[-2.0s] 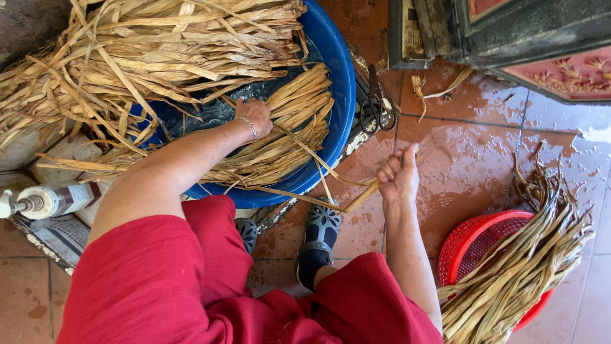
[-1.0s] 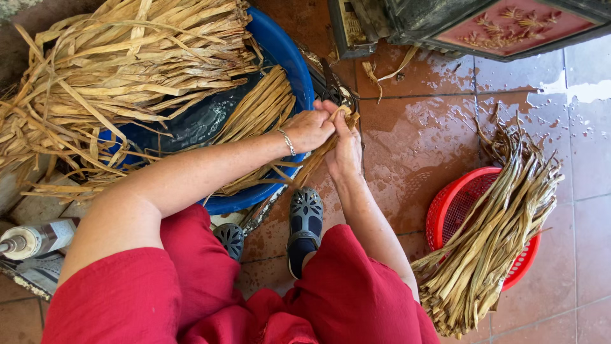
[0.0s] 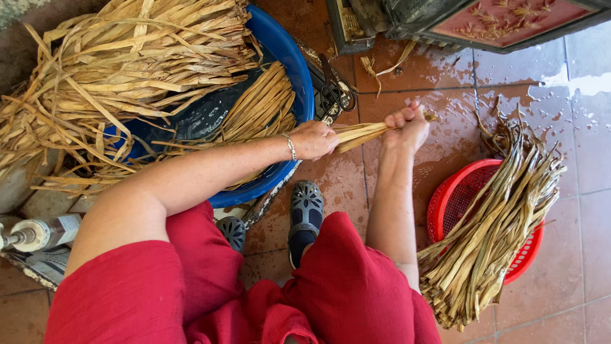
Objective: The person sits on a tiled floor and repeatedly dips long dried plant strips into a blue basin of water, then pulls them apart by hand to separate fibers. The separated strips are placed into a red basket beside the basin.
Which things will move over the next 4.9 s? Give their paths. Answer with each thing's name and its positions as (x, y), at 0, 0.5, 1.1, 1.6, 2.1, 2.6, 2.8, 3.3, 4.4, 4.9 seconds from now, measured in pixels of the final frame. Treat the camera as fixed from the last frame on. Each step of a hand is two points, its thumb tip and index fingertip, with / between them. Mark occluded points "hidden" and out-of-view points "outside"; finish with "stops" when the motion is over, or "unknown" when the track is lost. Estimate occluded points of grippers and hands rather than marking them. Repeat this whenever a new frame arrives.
bundle of dried plant strips: (351, 135) (361, 160) (374, 159) (363, 158) (323, 166) (314, 157) (316, 158) (314, 163) (373, 153) (386, 154)
dried plant strip: hidden hidden hidden (246, 111) (248, 104) (258, 132) (250, 126) hidden hidden hidden
left hand: (331, 140)/(323, 155) (288, 168)/(281, 177) (215, 133)/(212, 133) (243, 117)/(239, 116) (250, 104)/(248, 106) (275, 127)/(279, 130) (297, 126)/(302, 130) (336, 127)/(339, 122) (319, 172)/(312, 170) (239, 152)/(238, 150)
right hand: (419, 111)/(413, 107) (467, 144)/(464, 141) (445, 105)/(438, 110) (425, 98)/(407, 104) (350, 107)/(340, 107) (353, 99)/(347, 93) (341, 103)/(337, 99) (349, 109)/(335, 110) (473, 127)/(467, 121) (461, 115)/(456, 116)

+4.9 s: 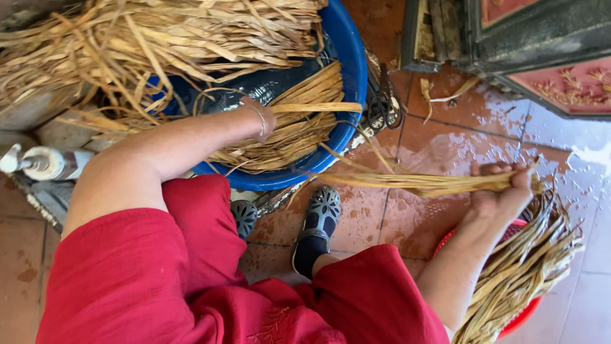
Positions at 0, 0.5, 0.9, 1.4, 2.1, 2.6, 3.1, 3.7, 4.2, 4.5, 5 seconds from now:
bundle of dried plant strips: (425, 183) (382, 197) (372, 183) (370, 174) (402, 154) (405, 164) (401, 191) (382, 192) (372, 184) (360, 186) (363, 178)
dried plant strip: (286, 108) (279, 120) (313, 116) hidden hidden hidden hidden hidden hidden hidden hidden
left hand: (268, 130)/(267, 127) (328, 120)/(329, 111) (368, 116)/(369, 116) (402, 138)/(400, 137) (387, 153)/(372, 165) (335, 165)/(325, 166) (260, 125)/(255, 124) (289, 102)/(283, 96) (286, 105)/(280, 91) (287, 95)/(281, 81) (321, 92)/(321, 90)
right hand: (525, 170)/(519, 170) (443, 153)/(437, 152) (428, 143)/(420, 132) (435, 140)/(418, 126) (456, 142)/(451, 141) (510, 189)/(508, 192) (494, 167)/(492, 173) (447, 153)/(445, 150) (431, 146)/(427, 143) (423, 147)/(419, 143) (426, 129)/(416, 123)

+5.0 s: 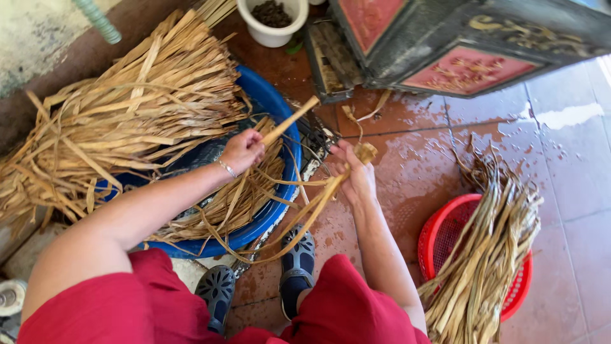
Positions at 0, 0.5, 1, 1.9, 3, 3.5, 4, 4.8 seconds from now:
bundle of dried plant strips: (318, 204) (326, 201) (318, 208) (342, 211) (340, 209) (343, 209) (338, 207) (354, 209)
dried plant strip: (258, 145) (303, 169) (312, 184) (324, 183) (303, 177) (313, 166) (316, 177) (307, 154)
left hand: (262, 145)/(262, 143) (319, 164)/(319, 160) (341, 166)/(336, 179) (330, 180)/(331, 183) (313, 177)/(310, 178) (326, 168)/(326, 165) (337, 187)/(344, 170) (323, 153)/(324, 145)
right hand: (351, 146)/(343, 143) (343, 153)/(345, 150) (348, 157)/(336, 159) (365, 161)/(357, 161) (351, 172)/(352, 164) (347, 173)/(348, 168) (345, 181)/(347, 170) (376, 162)/(376, 152)

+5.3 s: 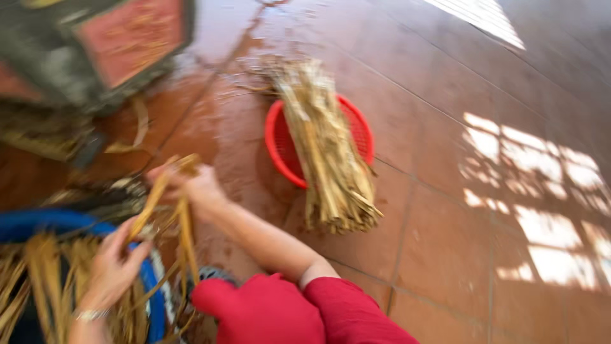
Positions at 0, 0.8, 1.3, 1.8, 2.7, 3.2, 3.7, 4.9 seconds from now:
bundle of dried plant strips: (186, 234) (179, 231) (181, 211) (207, 185) (195, 213) (173, 229) (184, 231) (203, 173)
dried plant strip: hidden hidden hidden hidden (69, 288) (131, 249) hidden hidden
left hand: (145, 239)/(134, 217) (169, 228)/(179, 236) (174, 234)/(183, 245) (142, 296)/(150, 306) (67, 265)/(71, 272) (148, 233)/(139, 222) (159, 183)/(160, 192) (138, 284)/(149, 291)
right hand: (165, 172)/(160, 171) (172, 172)/(168, 178) (189, 145)/(185, 147) (264, 85)/(261, 94) (167, 159)/(165, 159) (130, 175)/(130, 171) (159, 157)/(154, 162) (254, 66)/(250, 67)

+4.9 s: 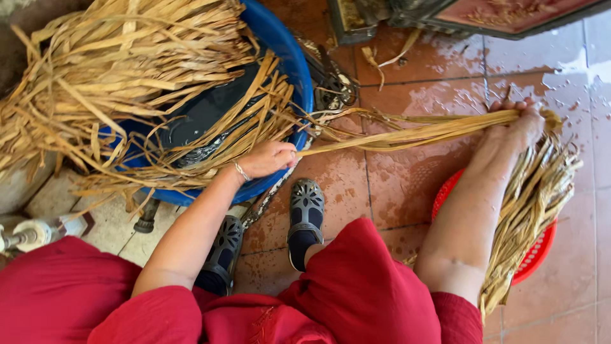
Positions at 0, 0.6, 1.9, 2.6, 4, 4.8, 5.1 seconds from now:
bundle of dried plant strips: (401, 137) (382, 150) (346, 149) (399, 127) (307, 20) (223, 146) (222, 131)
left hand: (292, 156)/(289, 165) (253, 111)/(247, 101) (382, 121)/(374, 119) (336, 156)/(326, 162) (186, 89)/(177, 77) (177, 163)/(182, 161) (182, 153)/(183, 146)
right hand: (533, 105)/(530, 104) (437, 90)/(428, 92) (406, 104)/(398, 103) (510, 124)/(505, 123) outside (253, 116)/(258, 107) (254, 105)/(261, 105)

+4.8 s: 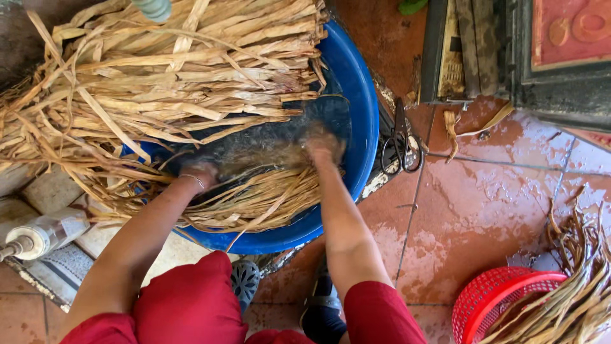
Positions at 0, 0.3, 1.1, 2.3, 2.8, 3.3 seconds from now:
bundle of dried plant strips: (263, 158) (265, 142) (344, 112) outside outside outside
left hand: (207, 170)/(212, 164) (215, 161)/(216, 149) (244, 137)/(232, 128) (549, 267)/(589, 260) (456, 275)/(482, 266) (370, 159)/(376, 139)
right hand: (305, 131)/(312, 121) (312, 122)/(319, 121) (557, 162)/(575, 101) outside outside outside

